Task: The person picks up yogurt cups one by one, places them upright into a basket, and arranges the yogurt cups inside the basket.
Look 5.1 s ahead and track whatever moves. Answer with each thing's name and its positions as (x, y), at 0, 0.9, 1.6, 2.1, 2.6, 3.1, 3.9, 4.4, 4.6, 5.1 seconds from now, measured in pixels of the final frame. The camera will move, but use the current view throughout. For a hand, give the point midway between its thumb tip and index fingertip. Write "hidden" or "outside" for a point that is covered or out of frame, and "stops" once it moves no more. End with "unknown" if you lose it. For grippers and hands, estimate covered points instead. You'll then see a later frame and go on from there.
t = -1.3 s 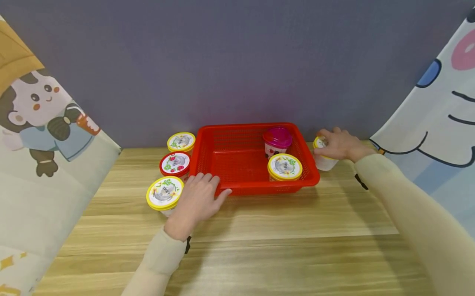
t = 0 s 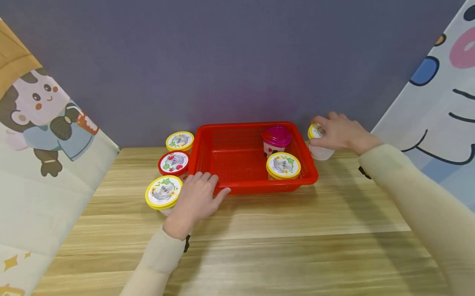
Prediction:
yogurt cup with yellow lid: (321, 142) (319, 137) (307, 135) (294, 133) (283, 136) (275, 143) (262, 150) (254, 154) (252, 156) (248, 161)
right hand: (313, 132) (311, 127) (300, 126) (288, 124) (277, 127) (266, 135) (253, 144) (246, 151) (243, 153) (238, 159)

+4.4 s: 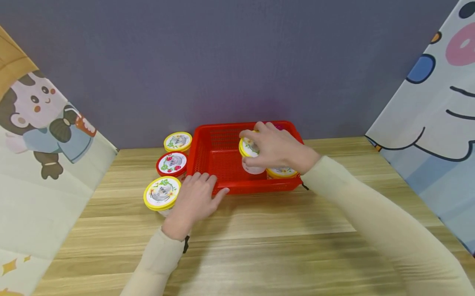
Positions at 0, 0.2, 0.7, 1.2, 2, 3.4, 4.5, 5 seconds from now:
yogurt cup with yellow lid: (253, 154) (251, 155) (247, 161) (245, 164) (243, 167) stops
right hand: (245, 150) (242, 153) (238, 158) (236, 163) (233, 167) (233, 171) (236, 159) (247, 160)

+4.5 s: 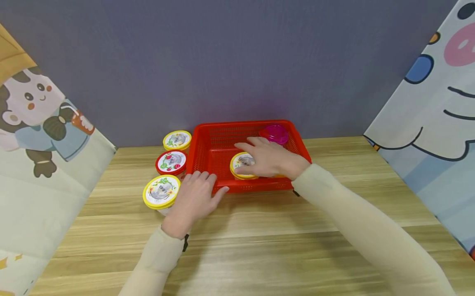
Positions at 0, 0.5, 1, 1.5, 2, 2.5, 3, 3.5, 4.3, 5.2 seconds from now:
left hand: (221, 188) (221, 188) (221, 189) (221, 189) (222, 189) (221, 188) (221, 189) (221, 188) (222, 189) (230, 180)
right hand: (237, 158) (248, 159) (260, 162) (268, 165) (280, 174) (284, 181) (286, 185) stops

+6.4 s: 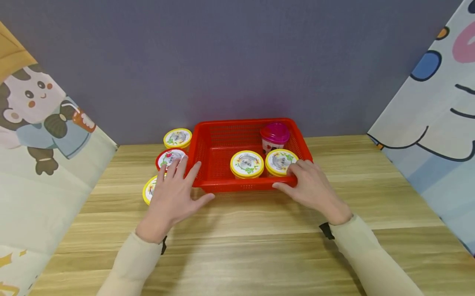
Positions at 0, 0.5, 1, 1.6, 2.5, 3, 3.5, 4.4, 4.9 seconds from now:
yogurt cup with yellow lid: (162, 194) (162, 194) (162, 194) (168, 195) (167, 197) (167, 198) (163, 187) (166, 156) (177, 143)
left hand: (206, 180) (193, 180) (185, 180) (181, 184) (182, 190) (180, 187) (174, 178) (177, 146) (192, 132)

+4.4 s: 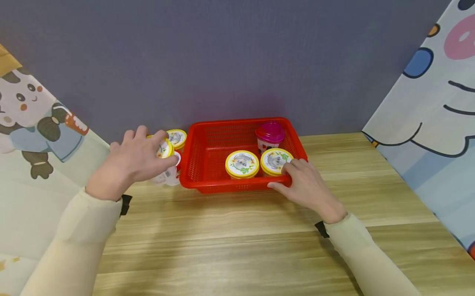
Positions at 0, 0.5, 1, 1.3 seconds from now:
yogurt cup with yellow lid: (159, 158) (170, 144) (183, 136) (190, 132)
left hand: (170, 147) (185, 133) (198, 124) (205, 119)

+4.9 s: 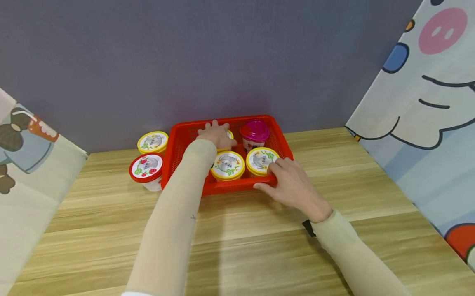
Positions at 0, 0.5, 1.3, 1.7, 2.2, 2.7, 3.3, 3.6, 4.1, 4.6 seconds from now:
left hand: (234, 134) (238, 134) (239, 135) (241, 131) (235, 129) (223, 130) (209, 134) (197, 133) (182, 139) (164, 148)

